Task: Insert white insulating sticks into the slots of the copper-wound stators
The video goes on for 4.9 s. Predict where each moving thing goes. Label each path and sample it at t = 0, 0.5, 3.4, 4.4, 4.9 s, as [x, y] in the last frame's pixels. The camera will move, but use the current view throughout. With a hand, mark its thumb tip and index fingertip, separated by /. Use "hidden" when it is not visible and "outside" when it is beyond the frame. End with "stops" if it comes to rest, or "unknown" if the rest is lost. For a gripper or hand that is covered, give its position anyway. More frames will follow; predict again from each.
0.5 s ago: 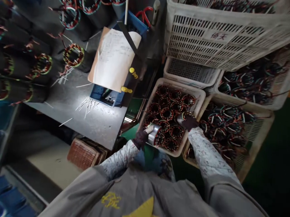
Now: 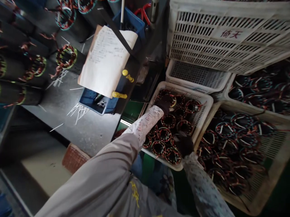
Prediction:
copper-wound stator: [40, 67] [40, 67] [149, 161] [190, 117] [179, 119]
copper-wound stator: [68, 58] [68, 58] hidden [197, 108] [197, 108]

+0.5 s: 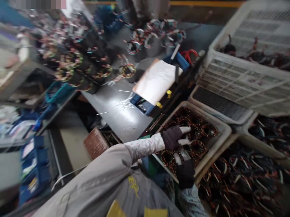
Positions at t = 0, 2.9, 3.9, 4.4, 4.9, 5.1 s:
copper-wound stator: [105, 73] [168, 158] [205, 138] [199, 134] hidden hidden
copper-wound stator: [128, 72] hidden [213, 132] stops
loose white insulating sticks: [113, 82] [113, 82] [113, 82] [113, 82] [115, 88] [123, 89]
left hand: [186, 139]/[187, 127] [166, 154]/[164, 153] [216, 143]/[217, 137] [142, 138]/[137, 125] [112, 102]/[102, 105] [122, 95]/[117, 89]

